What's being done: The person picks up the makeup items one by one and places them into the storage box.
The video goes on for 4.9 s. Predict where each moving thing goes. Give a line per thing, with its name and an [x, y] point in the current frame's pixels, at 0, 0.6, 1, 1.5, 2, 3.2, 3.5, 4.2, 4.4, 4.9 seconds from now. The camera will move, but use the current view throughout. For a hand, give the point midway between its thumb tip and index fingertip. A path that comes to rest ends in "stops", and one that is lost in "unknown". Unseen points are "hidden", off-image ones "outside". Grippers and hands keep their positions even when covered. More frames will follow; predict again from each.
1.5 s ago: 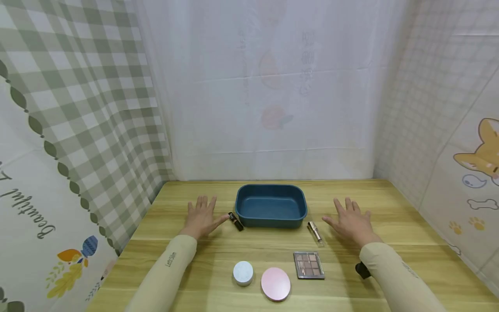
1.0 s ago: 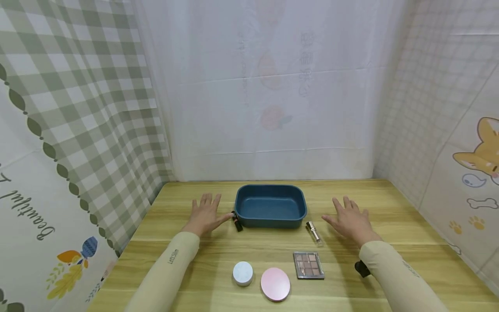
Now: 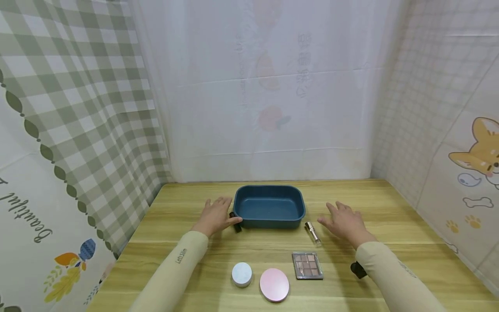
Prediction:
gold and clear lipstick tube: [313, 233] [313, 233] [313, 233] [312, 230] [312, 230] [315, 222] [316, 216] [312, 203] [310, 201] [296, 199]
right hand: [329, 213] [326, 220] [323, 226] [323, 238] [322, 239] [326, 232] [328, 227] [326, 213] [320, 209] [306, 206]

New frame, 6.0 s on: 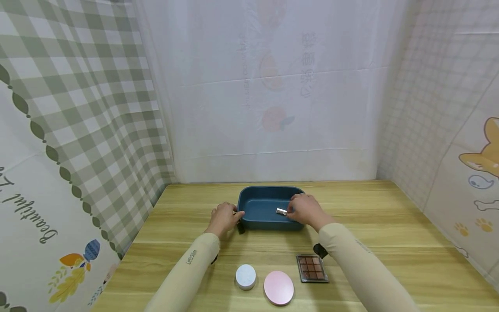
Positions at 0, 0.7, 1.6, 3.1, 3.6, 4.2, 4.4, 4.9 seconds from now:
right hand: [294, 218] [292, 221] [292, 214] [305, 227] [312, 259] [316, 274] stops

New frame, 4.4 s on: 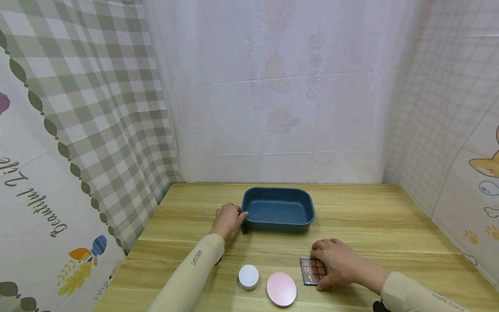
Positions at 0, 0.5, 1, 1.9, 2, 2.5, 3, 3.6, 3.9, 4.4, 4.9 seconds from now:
square eyeshadow palette: [315, 271] [315, 270] [313, 266] [304, 248] [302, 242] [298, 212] [295, 204] [293, 207] [292, 209] [292, 212] [292, 214]
right hand: [320, 276] [319, 274] [317, 268] [309, 252] [306, 245] [303, 216] [300, 207] [300, 211] [300, 213] [301, 216] [301, 218]

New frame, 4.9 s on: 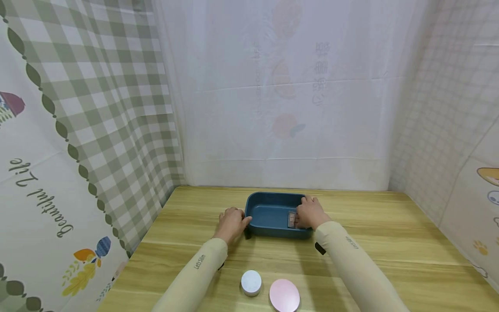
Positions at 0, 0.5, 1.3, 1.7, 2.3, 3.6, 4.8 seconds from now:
black lipstick tube: [247, 231] [247, 231] [247, 231] [247, 231] [247, 231] [243, 227] [233, 211]
left hand: [252, 223] [252, 223] [252, 222] [252, 222] [240, 218] [248, 233] [238, 218]
right hand: [304, 224] [304, 215] [321, 215] [324, 218] [322, 220] stops

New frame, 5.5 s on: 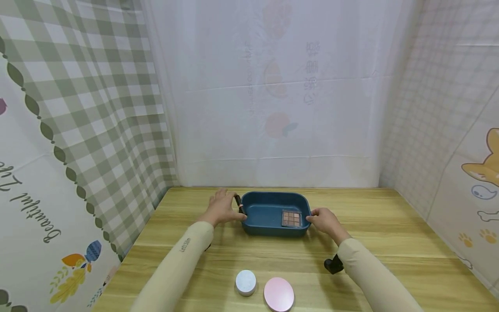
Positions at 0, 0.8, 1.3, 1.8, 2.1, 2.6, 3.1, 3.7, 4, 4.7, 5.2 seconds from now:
black lipstick tube: [240, 205] [263, 207] [267, 211] [271, 215] stops
left hand: [246, 208] [268, 208] unknown

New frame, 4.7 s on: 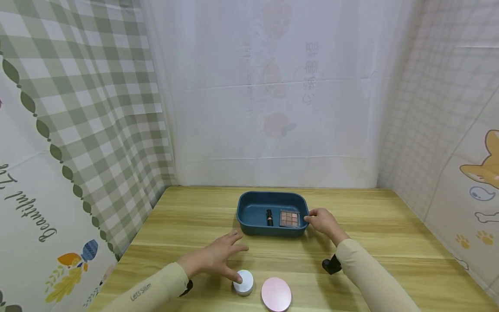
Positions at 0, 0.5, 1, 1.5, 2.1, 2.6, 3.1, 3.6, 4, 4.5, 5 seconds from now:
small white round jar: [243, 282] [243, 282] [243, 282] [243, 275] [244, 260] [245, 249] [245, 236] [248, 222] [249, 213] [253, 210] [258, 214]
left hand: [249, 266] [249, 285] [248, 287] [248, 278] [249, 264] [249, 253] [251, 239] [254, 224] [255, 216] [259, 213] [263, 217]

